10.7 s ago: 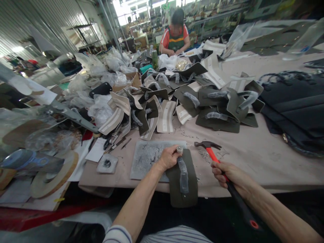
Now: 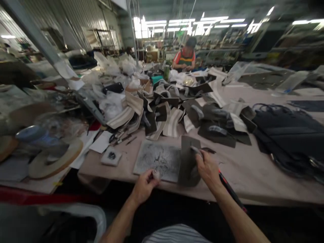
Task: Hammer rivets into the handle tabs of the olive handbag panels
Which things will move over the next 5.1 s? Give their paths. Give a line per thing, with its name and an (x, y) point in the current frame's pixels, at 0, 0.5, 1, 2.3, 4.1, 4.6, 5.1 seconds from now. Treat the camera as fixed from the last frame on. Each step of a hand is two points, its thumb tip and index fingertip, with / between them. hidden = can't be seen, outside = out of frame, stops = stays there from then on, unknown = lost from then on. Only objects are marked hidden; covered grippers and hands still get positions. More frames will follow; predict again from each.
red and black claw hammer: (221, 175) (221, 175) (221, 175) (231, 163) (235, 164) stops
white-wrapped metal punch: (155, 175) (127, 160) (133, 159) (135, 155) (133, 152) (134, 154) (135, 155)
olive panel with handle: (190, 162) (181, 165) (184, 177) (177, 167) stops
left hand: (160, 181)/(159, 179) (133, 161)/(130, 158) (136, 159)/(134, 157) (140, 156)/(137, 155) (138, 154)/(136, 156) unknown
right hand: (195, 158)/(192, 156) (185, 154)/(183, 152) (191, 161)/(188, 161) (233, 168)/(234, 170) (226, 175)/(217, 163) (232, 213)/(218, 199) (224, 217)/(210, 194)

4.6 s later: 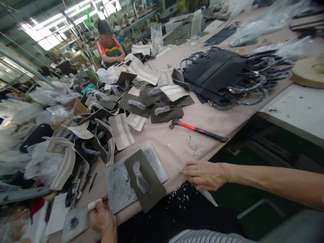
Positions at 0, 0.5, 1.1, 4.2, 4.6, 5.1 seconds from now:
white-wrapped metal punch: (95, 204) (96, 205) (93, 209) (94, 200) (131, 159) (140, 153)
olive panel with handle: (144, 180) (144, 180) (144, 180) (155, 176) (158, 175) (160, 174)
right hand: (198, 189)/(185, 184) (193, 199)/(176, 187) (166, 151)/(164, 141) (146, 167)/(151, 161) (147, 169)/(152, 160) (149, 171)/(153, 161)

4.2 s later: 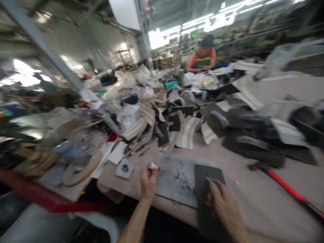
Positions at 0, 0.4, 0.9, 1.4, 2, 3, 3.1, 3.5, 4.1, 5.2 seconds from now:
red and black claw hammer: (289, 189) (289, 189) (289, 189) (289, 189) (304, 210) (271, 197) (292, 194) (278, 199) (282, 207) (282, 207)
white-wrapped metal punch: (152, 166) (199, 163) (208, 165) (209, 165) (213, 167) (215, 172) (215, 169) (214, 172) (210, 158) (210, 167)
olive panel with handle: (210, 199) (213, 202) (215, 202) (217, 205) (217, 205) (217, 205) (217, 205) (217, 205) (216, 207) (224, 209)
left hand: (160, 168)/(158, 165) (207, 166)/(206, 164) (215, 169)/(213, 167) (215, 171)/(215, 169) (215, 174)/(218, 172) (215, 175)/(219, 175) (216, 175)/(219, 175) (216, 176)/(219, 172) (219, 163)/(216, 160) (216, 171)/(215, 169)
right hand: (214, 184)/(212, 181) (211, 185)/(213, 181) (213, 190)/(214, 182) (275, 206)/(278, 200) (295, 213)/(306, 217) (270, 203)/(283, 218) (276, 202)/(286, 217) (274, 201)/(280, 214) (217, 208)/(212, 201) (240, 195)/(239, 187)

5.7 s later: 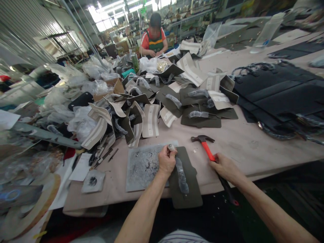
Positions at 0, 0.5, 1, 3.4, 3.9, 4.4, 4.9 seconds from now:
red and black claw hammer: (212, 157) (205, 158) (205, 158) (216, 156) stops
white-wrapped metal punch: (171, 148) (175, 152) (175, 152) hidden hidden (152, 156) (143, 157)
olive panel with handle: (220, 100) (220, 100) (220, 100) (220, 100) (220, 100) (219, 92) (163, 179)
right hand: (210, 162)/(211, 161) (203, 161)/(211, 167) (203, 161)/(210, 167) (126, 180)/(126, 176) (227, 109)/(218, 114) (220, 90)/(218, 93) (181, 163)/(170, 160)

